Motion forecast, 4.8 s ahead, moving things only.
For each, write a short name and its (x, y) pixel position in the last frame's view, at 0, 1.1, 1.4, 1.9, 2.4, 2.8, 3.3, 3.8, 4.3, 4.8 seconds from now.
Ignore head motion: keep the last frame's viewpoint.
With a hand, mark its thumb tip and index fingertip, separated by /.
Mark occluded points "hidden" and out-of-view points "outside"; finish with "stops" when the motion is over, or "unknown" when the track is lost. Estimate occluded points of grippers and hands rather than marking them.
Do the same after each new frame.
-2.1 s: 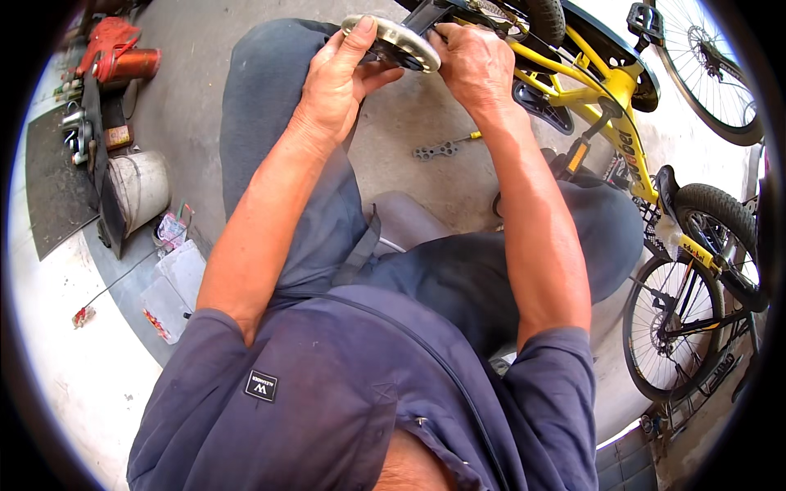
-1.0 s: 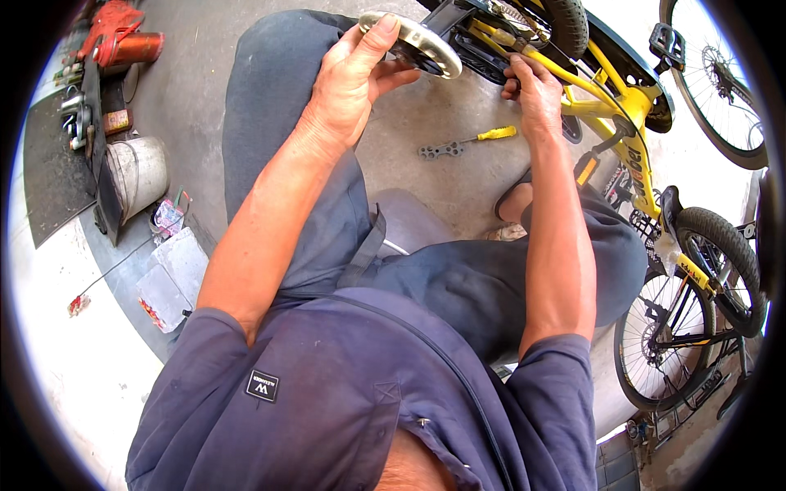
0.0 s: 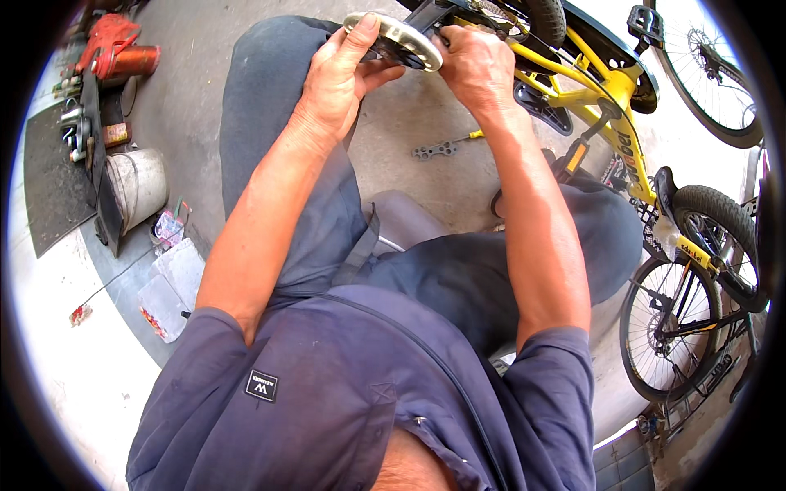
small metal wrench: (441, 36) (483, 49) (483, 54) (480, 50) (469, 39) (457, 29) (478, 39) (475, 50) (469, 41) (459, 37)
right hand: (430, 38)/(445, 34) (505, 56)/(498, 53) (501, 58)/(495, 55) (494, 52)/(488, 51) (474, 38)/(479, 43) (461, 29)/(467, 33) (494, 46)/(489, 42) (490, 55)/(484, 56) (481, 43)/(485, 48) (464, 46)/(469, 38)

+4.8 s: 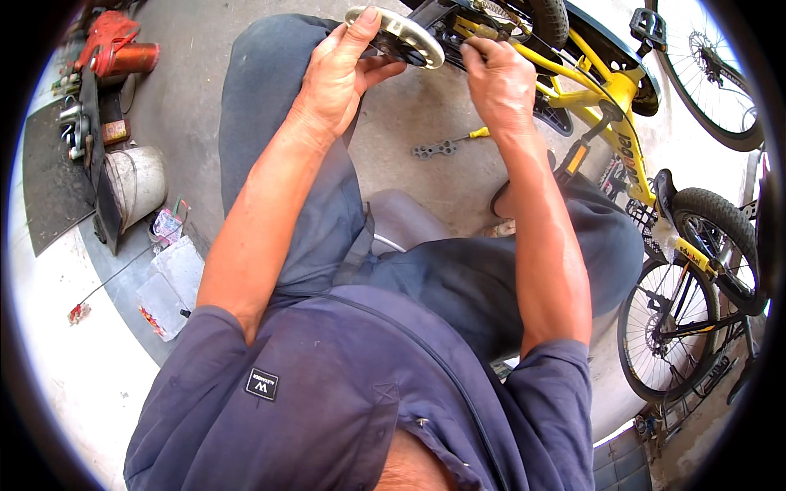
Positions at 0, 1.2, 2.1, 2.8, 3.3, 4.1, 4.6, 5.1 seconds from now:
small metal wrench: (459, 37) (481, 59) (474, 51) (466, 42) (475, 142) (492, 92) (496, 79) (480, 51)
left hand: (363, 14)/(393, 29) (361, 16)/(390, 32) (359, 16)/(390, 31) (362, 13)/(391, 28) (369, 10)/(397, 29) (351, 17)/(376, 31) (363, 12)/(391, 29) (360, 14)/(389, 31)
right hand: (464, 45)/(470, 37) (500, 61)/(497, 59) (484, 56)/(482, 62) (471, 46)/(480, 44) (532, 167)/(543, 150) (453, 294)/(476, 285) (515, 83)/(512, 86) (497, 56)/(491, 58)

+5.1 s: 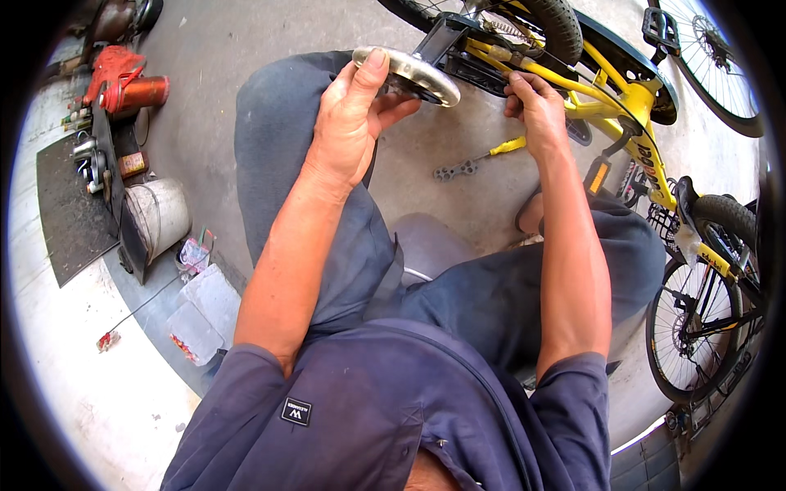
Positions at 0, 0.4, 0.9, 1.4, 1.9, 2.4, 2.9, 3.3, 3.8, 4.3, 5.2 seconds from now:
right hand: (512, 75)/(505, 76) (514, 75)/(510, 77) (513, 75)/(508, 75) (508, 72)/(504, 75) (496, 69)/(497, 75) (501, 74)/(502, 73) (511, 72)/(507, 75) (506, 69)/(501, 71) (499, 67)/(497, 70) (491, 75)/(491, 76) (504, 79)/(497, 79)

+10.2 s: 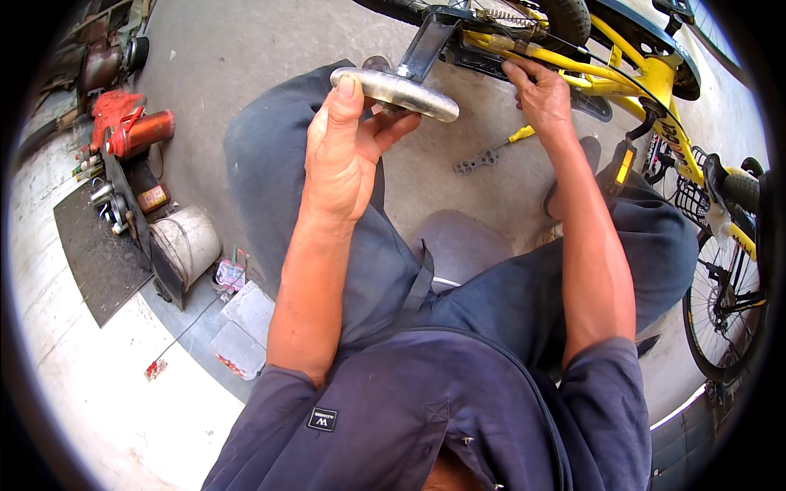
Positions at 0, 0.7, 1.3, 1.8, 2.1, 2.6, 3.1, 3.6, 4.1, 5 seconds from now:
small metal wrench: (490, 56) (474, 64) (492, 59) (490, 59) (490, 59) (487, 53) (474, 50) (480, 42) (498, 56) (486, 60)
right hand: (504, 65)/(506, 64) (485, 85)/(488, 78) (509, 73)/(506, 65) (508, 72)/(503, 64) (510, 71)/(507, 63) (506, 62)/(505, 53) (487, 54)/(492, 47) (496, 50)/(501, 41) (515, 64)/(512, 60) (499, 66)/(497, 66)

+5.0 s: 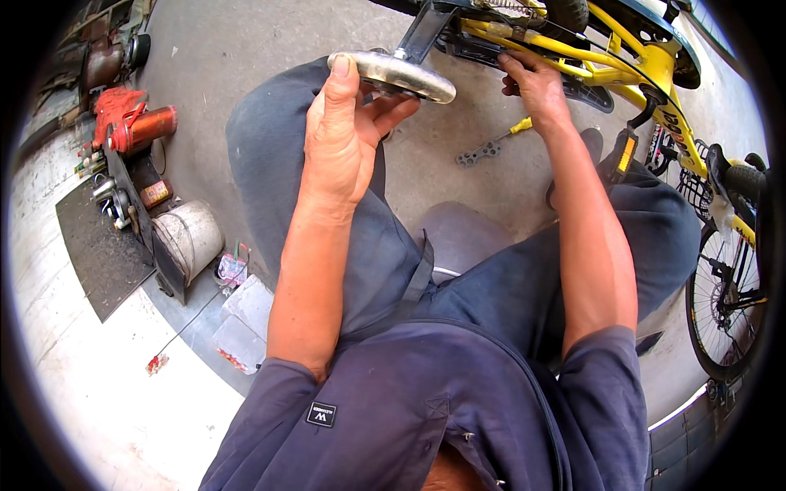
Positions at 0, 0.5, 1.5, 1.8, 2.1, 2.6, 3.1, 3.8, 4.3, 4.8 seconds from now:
small metal wrench: (486, 52) (481, 48) (492, 49) (493, 49) (490, 52) (491, 56) (490, 44) (476, 36) (487, 52) (475, 71)
right hand: (500, 57)/(498, 57) (495, 53)/(504, 53) (508, 56)/(505, 53) (508, 56)/(506, 53) (503, 60)/(503, 60) (506, 62)/(510, 69) (507, 49)/(510, 41) (495, 39)/(496, 32) (503, 59)/(513, 60) (481, 90)/(486, 93)

